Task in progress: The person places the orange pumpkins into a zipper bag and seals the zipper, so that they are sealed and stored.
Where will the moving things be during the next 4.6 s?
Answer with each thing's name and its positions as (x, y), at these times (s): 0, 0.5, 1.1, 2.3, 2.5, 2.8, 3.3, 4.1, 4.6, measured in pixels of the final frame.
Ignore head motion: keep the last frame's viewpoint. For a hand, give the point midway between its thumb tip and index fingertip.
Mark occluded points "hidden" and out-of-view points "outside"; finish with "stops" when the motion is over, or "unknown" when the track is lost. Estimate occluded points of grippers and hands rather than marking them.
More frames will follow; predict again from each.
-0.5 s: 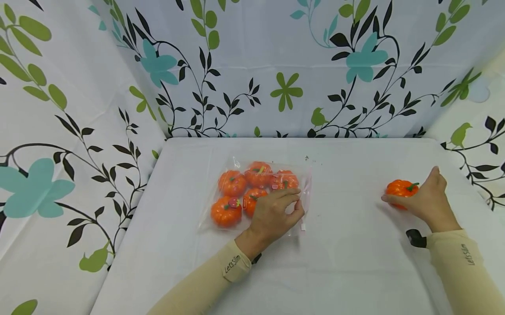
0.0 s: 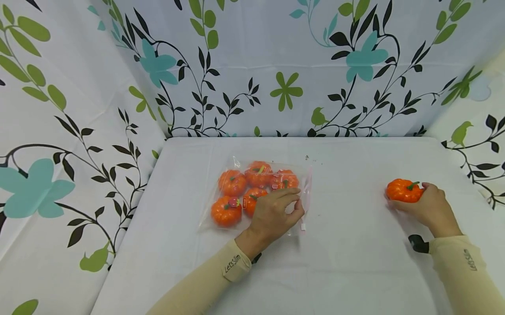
small orange pumpkin: (404, 192) (392, 188) (335, 194) hidden hidden hidden hidden (270, 206) (277, 208)
right hand: (405, 193) (391, 190) (333, 195) (288, 209) (287, 206) (287, 205) (290, 208) (287, 202) (298, 198)

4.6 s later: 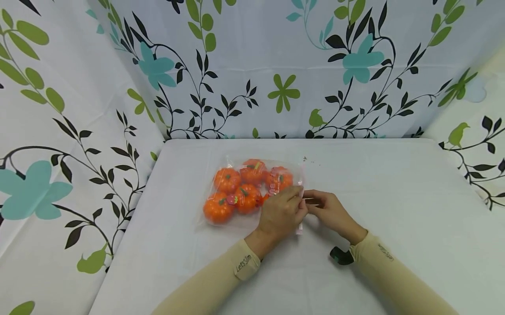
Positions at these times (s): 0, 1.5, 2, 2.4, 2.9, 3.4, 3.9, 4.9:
left hand: (297, 199) (289, 233) (287, 242) stops
right hand: (296, 199) (306, 229) (296, 243) (294, 244) (293, 244) (292, 236) (292, 214) unknown

